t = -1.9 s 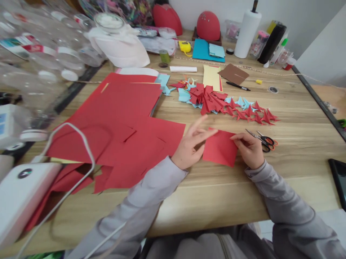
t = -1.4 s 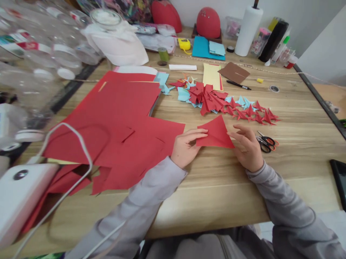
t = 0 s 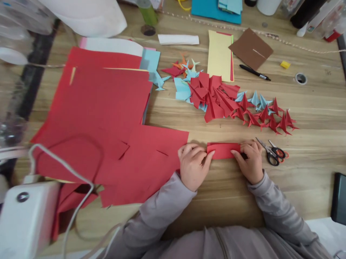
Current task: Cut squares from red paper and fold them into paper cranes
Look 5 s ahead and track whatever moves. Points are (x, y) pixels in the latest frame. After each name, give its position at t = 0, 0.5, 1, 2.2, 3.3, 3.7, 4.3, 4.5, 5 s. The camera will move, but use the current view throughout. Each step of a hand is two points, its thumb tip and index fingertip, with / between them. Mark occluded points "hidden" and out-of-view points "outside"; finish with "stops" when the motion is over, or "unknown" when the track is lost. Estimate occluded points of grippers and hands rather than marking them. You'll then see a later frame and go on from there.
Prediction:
left hand: (213, 151)/(209, 161) (213, 152)/(206, 161) (231, 179)/(228, 160) (229, 179)/(227, 159) (229, 179)/(226, 158) (229, 178)/(226, 158) (230, 175)/(223, 154) (224, 174)/(215, 153) (224, 160)/(222, 147)
right hand: (232, 150)/(238, 156) (232, 154)/(240, 155) (232, 154)/(239, 156) (237, 153)/(240, 155) (236, 152)/(239, 155) (230, 159)/(229, 157) (227, 159)/(226, 157) (228, 157)/(226, 155) (229, 152)/(226, 148)

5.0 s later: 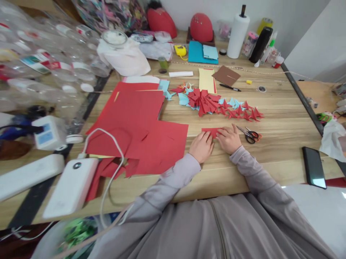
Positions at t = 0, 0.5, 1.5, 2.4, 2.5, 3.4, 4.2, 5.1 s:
left hand: (214, 143)/(212, 136) (213, 141)/(213, 135) (211, 137)/(210, 137) (201, 131)/(201, 132) (200, 130)/(201, 129) (207, 133)/(210, 133) (210, 136)/(214, 136) (212, 136)/(214, 136)
right hand: (217, 137)/(215, 137) (220, 139)/(219, 141) (216, 137)/(214, 137) (223, 132)/(220, 134) (222, 132)/(219, 134) (226, 131)/(223, 129) (220, 135)/(216, 134) (222, 136)/(217, 136)

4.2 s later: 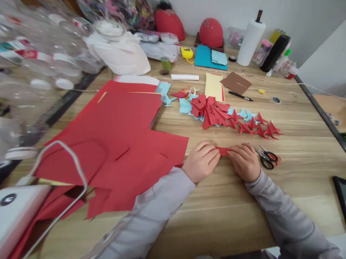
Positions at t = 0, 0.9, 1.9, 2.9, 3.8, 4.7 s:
left hand: (218, 157)/(223, 156) (221, 157)/(223, 157) (218, 157)/(221, 156) (210, 152)/(213, 151) (220, 159)/(223, 160) (204, 146)/(210, 146)
right hand: (231, 155)/(226, 154) (233, 157)/(226, 157) (237, 152)/(233, 152) (237, 152)/(233, 154) (228, 159)/(223, 160) (240, 150)/(235, 150)

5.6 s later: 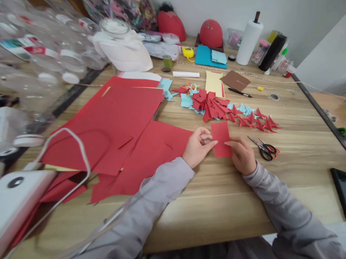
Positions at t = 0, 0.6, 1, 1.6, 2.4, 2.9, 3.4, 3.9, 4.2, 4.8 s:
small red paper square: (221, 140) (225, 140) (229, 144) (226, 153) (224, 152) stops
left hand: (221, 142)/(209, 136) (223, 146)/(221, 146) (224, 145)/(222, 147) (223, 150)/(219, 152) (224, 147)/(221, 147) (225, 148)/(220, 146) (224, 148)/(220, 147) (222, 147)/(220, 147) (225, 147)/(220, 148) (226, 148)/(217, 151)
right hand: (233, 147)/(223, 144) (226, 150)/(228, 148) (227, 145)/(231, 148) (224, 148)/(225, 145) (224, 146)/(226, 147) stops

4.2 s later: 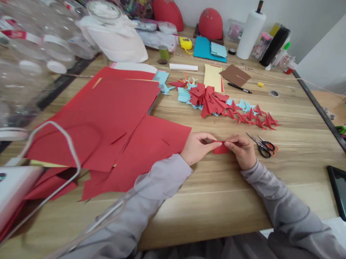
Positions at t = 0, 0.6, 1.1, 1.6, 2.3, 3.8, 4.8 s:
small red paper square: (221, 147) (219, 148) (219, 149) (221, 147) (221, 151) (222, 150) (232, 138)
left hand: (223, 144)/(218, 144) (224, 144)/(215, 147) (224, 145)/(215, 148) (223, 142)/(217, 149) (224, 146)/(214, 153) (221, 143)/(217, 152) (213, 144)/(211, 153)
right hand: (224, 143)/(226, 145) (222, 144)/(224, 145) (222, 144)/(224, 145) (225, 141)/(228, 144) (223, 144)/(225, 148) (222, 139)/(224, 145) (233, 127)/(233, 135)

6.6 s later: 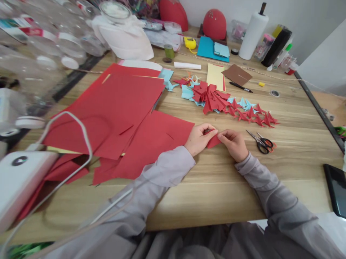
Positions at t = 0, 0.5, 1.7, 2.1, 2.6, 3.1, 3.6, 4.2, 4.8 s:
small red paper square: (214, 140) (213, 139) (218, 144) (220, 142) (222, 141) (219, 143) (224, 142) (226, 137) (221, 138)
left hand: (219, 131)/(216, 133) (218, 128)/(215, 131) (220, 134)/(219, 138) (220, 135)/(220, 141) (222, 135)/(224, 137) (221, 135)/(222, 137) (220, 137)/(221, 143) (216, 135)/(217, 139) (220, 134)/(216, 136)
right hand: (216, 135)/(218, 139) (219, 137)/(221, 140) (220, 133)/(220, 136) (222, 132)/(222, 135) (221, 134)/(222, 133) (221, 134)/(222, 137) (225, 131)/(226, 135) (231, 127)/(232, 132) (223, 132)/(222, 134)

